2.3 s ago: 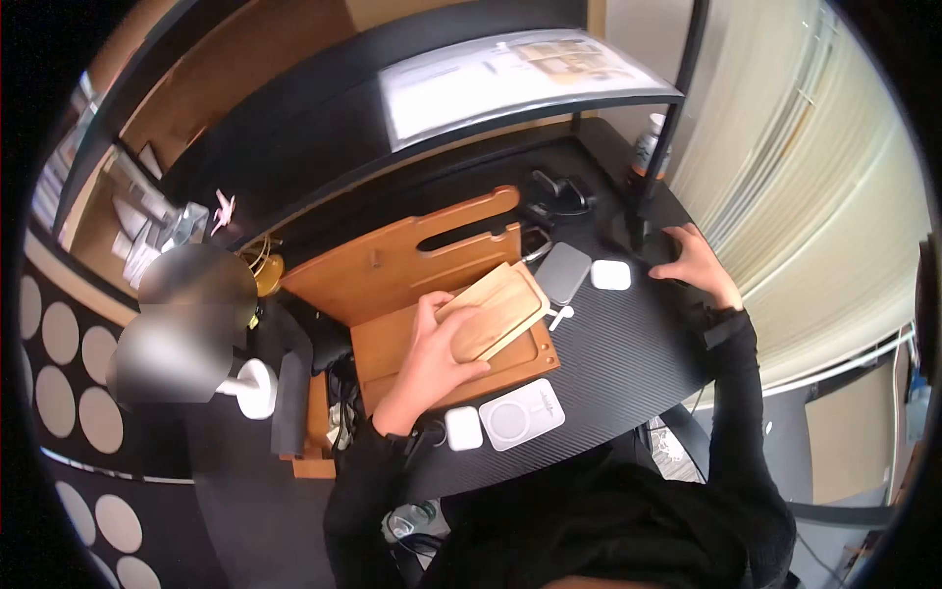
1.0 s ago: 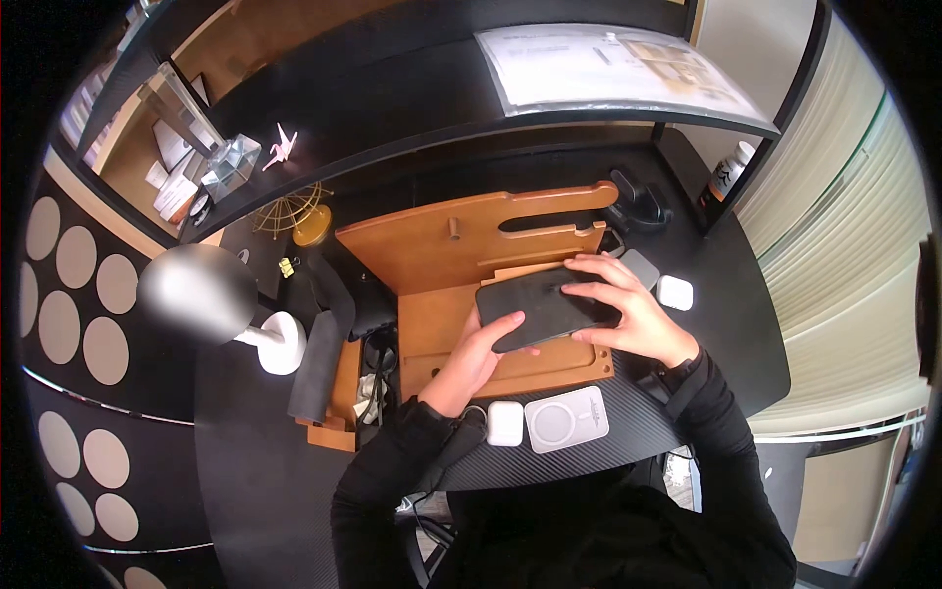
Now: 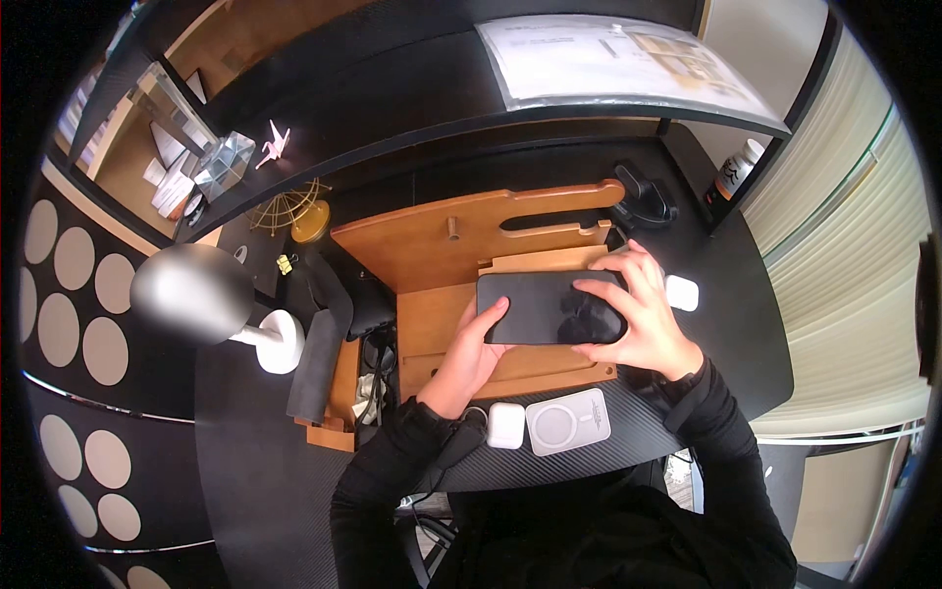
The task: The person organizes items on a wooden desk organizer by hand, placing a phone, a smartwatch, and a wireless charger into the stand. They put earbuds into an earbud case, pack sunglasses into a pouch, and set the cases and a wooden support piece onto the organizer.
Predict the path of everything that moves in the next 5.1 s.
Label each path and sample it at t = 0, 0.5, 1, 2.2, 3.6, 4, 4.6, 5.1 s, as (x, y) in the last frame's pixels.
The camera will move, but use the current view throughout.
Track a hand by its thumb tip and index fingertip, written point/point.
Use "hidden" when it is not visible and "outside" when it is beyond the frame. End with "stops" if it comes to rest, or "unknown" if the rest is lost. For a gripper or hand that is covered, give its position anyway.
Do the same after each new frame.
black smartphone: (551, 306) (545, 304) (543, 309) (540, 285) stops
black smartwatch: (645, 197) (645, 197) (645, 197) (645, 197) (612, 214) (600, 184) (607, 220) (611, 224)
left hand: (501, 295)/(510, 280) (484, 294)/(500, 279) (470, 296)/(490, 278) (466, 288)/(499, 270) (500, 461)/(519, 417) (496, 458)/(521, 414) (493, 452)/(524, 393) (498, 453)/(522, 410)
right hand: (589, 344)/(584, 286) (586, 343)/(576, 281) (598, 328)/(579, 282) (638, 254)/(638, 219) (641, 267)/(631, 243) (635, 217)/(628, 193) (631, 252)/(622, 241) (648, 324)/(630, 269)

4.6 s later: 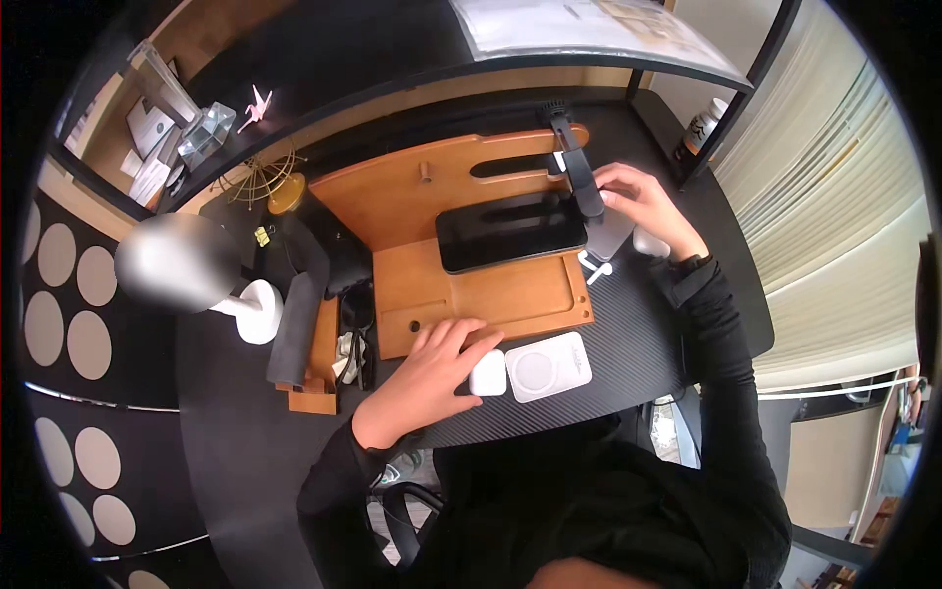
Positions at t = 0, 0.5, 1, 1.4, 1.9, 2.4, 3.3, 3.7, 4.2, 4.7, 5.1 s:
white earbud case: (489, 374) (484, 383) (528, 323) (530, 325) (535, 323) (521, 312) (535, 324) stops
white earbud: (599, 272) (599, 272) (599, 272) (599, 272) (599, 272) (599, 272) (564, 311) (551, 314) hidden hidden hidden
left hand: (475, 400)/(502, 336) (480, 400)/(501, 353) (542, 354)/(537, 285) (537, 352)/(523, 278) (507, 323)/(508, 278) (514, 333)/(514, 287) (526, 342)/(521, 321) (529, 342)/(527, 318) (530, 340)/(527, 316) (523, 328)/(526, 312) (525, 331)/(525, 317)
right hand: (600, 198)/(591, 188) (621, 271)/(600, 218) (552, 320)/(548, 300) (540, 313)/(541, 305) (561, 324)/(524, 291) (542, 333)/(528, 293) (577, 320)/(568, 308) (569, 325)/(561, 316) (559, 338)/(548, 322) (603, 267)/(597, 257) (595, 278)/(592, 259)

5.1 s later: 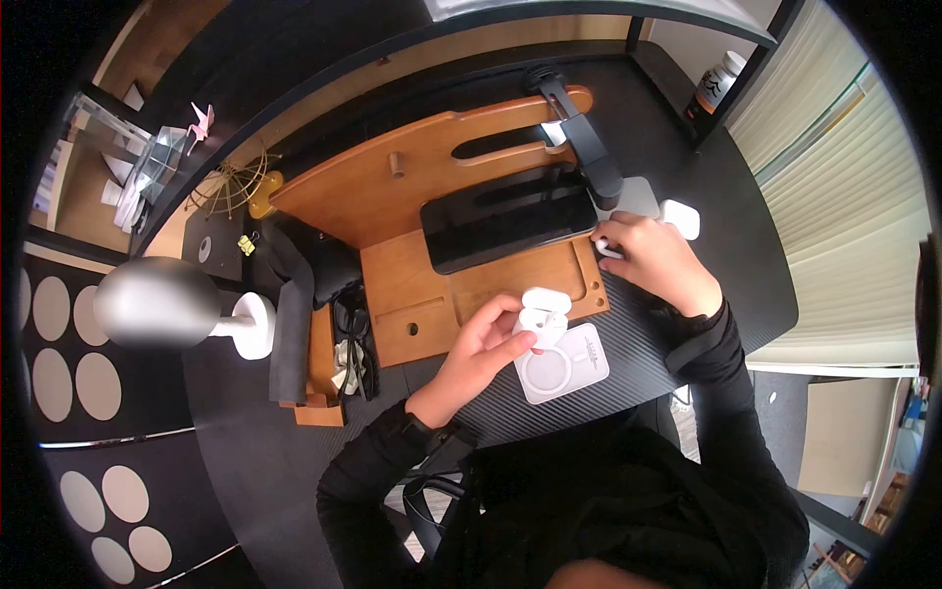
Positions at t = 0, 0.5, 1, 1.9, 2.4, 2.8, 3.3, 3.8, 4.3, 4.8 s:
white earbud case: (543, 321) (544, 320) (542, 321) (503, 312) (471, 283) (464, 273) (463, 272) (462, 271) (459, 269) (444, 263)
white earbud case: (681, 219) (681, 219) (681, 219) (681, 219) (681, 219) (681, 219) (681, 219) (681, 219) (675, 259) (556, 365)
white earbud: (606, 249) (582, 306) hidden hidden hidden hidden hidden hidden hidden hidden
gray power bank: (633, 200) (633, 200) (633, 200) (636, 226) (558, 257) (535, 260) stops
left hand: (532, 333)/(532, 316) (536, 340)/(535, 311) (535, 343)/(534, 303) (507, 348)/(498, 288) (482, 310)/(452, 268) (472, 285)/(444, 248) (473, 283)/(441, 245) (473, 287)/(439, 236) (470, 284)/(440, 235) (465, 279)/(432, 232)
right hand: (609, 260)/(603, 240) (583, 328)/(586, 297) (566, 322)/(566, 302) (642, 258)/(636, 205) (597, 294)/(597, 219) (577, 265)/(588, 210) (564, 279)/(579, 232) (557, 276)/(574, 212) (657, 266)/(655, 209) (564, 359)/(553, 318)

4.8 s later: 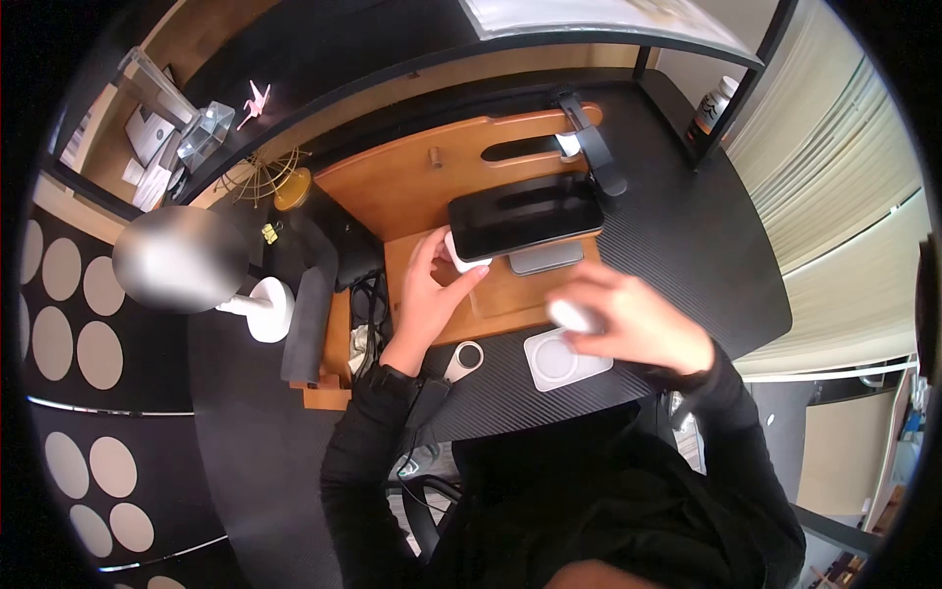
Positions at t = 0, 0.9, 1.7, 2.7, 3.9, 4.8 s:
white earbud case: (574, 315) (485, 274) (487, 267) (487, 267) hidden hidden
white magnetic wireless charger: (567, 358) (567, 358) (561, 361) (538, 313) (511, 283) (512, 283)
left hand: (484, 271)/(456, 228) (477, 269)/(448, 225) (490, 292)/(458, 230) (477, 327)/(456, 263) (492, 320)/(466, 269) (489, 315)/(469, 267)
right hand: (573, 340)/(565, 304) (514, 351)/(496, 300) (554, 363)/(539, 327) (569, 337)/(545, 301) (571, 320)/(559, 293) (609, 211)/(601, 170)

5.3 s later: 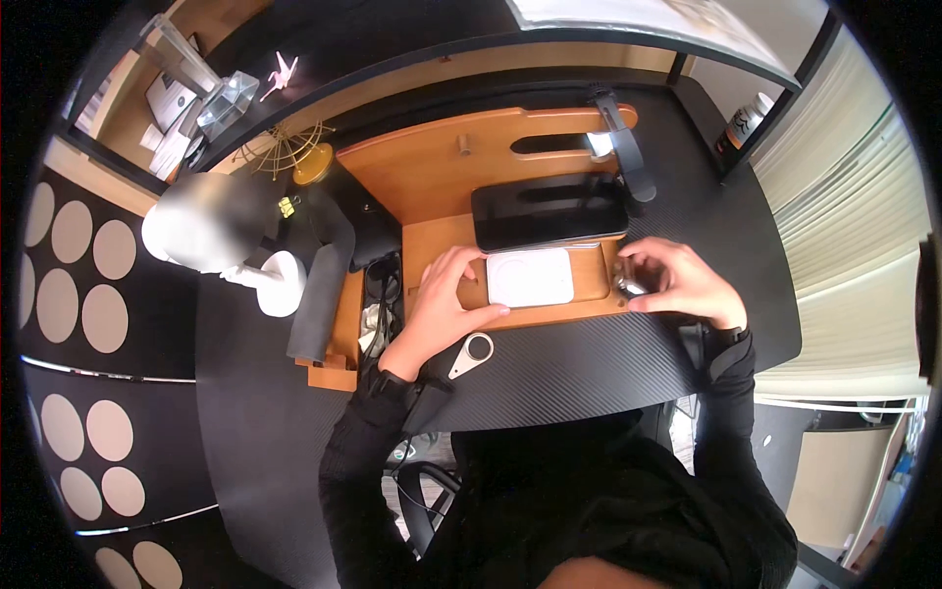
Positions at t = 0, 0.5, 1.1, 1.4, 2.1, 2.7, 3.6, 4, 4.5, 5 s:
small clear and dark case: (633, 277) (598, 277) (596, 274) (595, 273) (591, 273) (593, 275) (585, 272) stops
black leather glasses pouch: (362, 221) (362, 221) (362, 221) (362, 221) (362, 221) (356, 218) (422, 359) (532, 325) (536, 311) (538, 319)
left hand: (504, 311)/(485, 259) (505, 311)/(485, 261) (506, 311)/(486, 261) (505, 311)/(488, 260) (369, 253)/(325, 216) (341, 244)/(326, 221) (315, 315)/(340, 304) (326, 317)/(320, 264) (325, 337)/(295, 296) (319, 336)/(288, 289)
right hand: (632, 307)/(626, 258) (621, 308)/(587, 288) (616, 295)/(602, 274) (613, 296)/(604, 275) (614, 300)/(606, 277) (615, 298)/(606, 278) (573, 331)/(552, 265) (594, 301)/(572, 284) (600, 287)/(579, 275) (600, 288)/(580, 278)

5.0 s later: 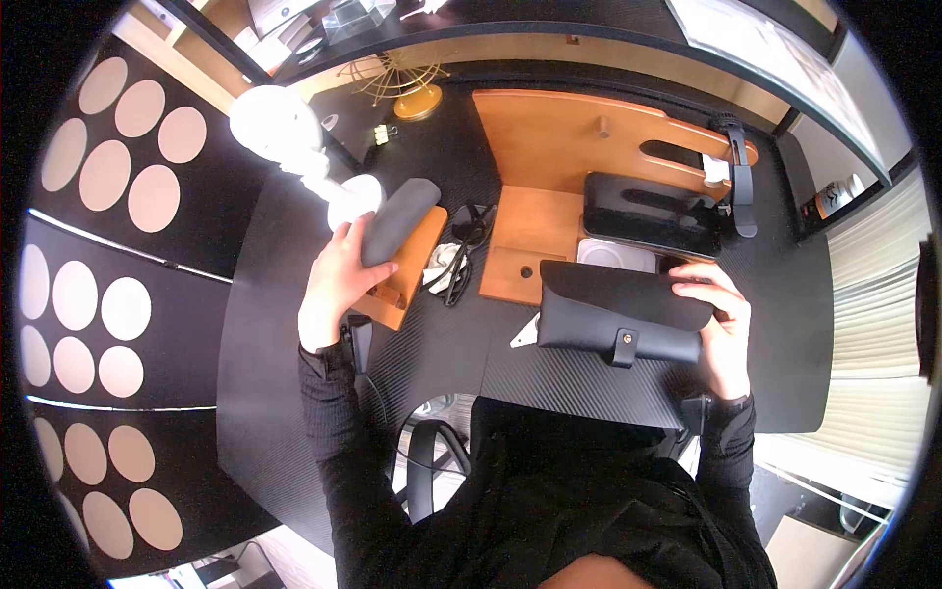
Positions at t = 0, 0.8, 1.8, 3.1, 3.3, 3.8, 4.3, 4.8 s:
black leather glasses pouch: (624, 312) (622, 317) (570, 359) (570, 359) (579, 359) (573, 355) (579, 326) (587, 306)
black sunglasses with cloth: (459, 252) (459, 252) (445, 248) (610, 270) (655, 255) (615, 332) (588, 312) (592, 300)
left hand: (388, 266)/(369, 211) (430, 256)/(419, 225) (428, 290)/(426, 265) (529, 341)/(551, 307) (530, 394)/(551, 358) (533, 372)/(557, 319) (535, 358)/(558, 346) (532, 341)/(552, 342)
right hand: (685, 302)/(672, 287) (683, 304)/(669, 289) (657, 333)/(652, 300) (587, 313)/(601, 289) (639, 298)/(640, 256) (618, 387)/(617, 360) (613, 346)/(612, 291) (630, 338)/(636, 302)

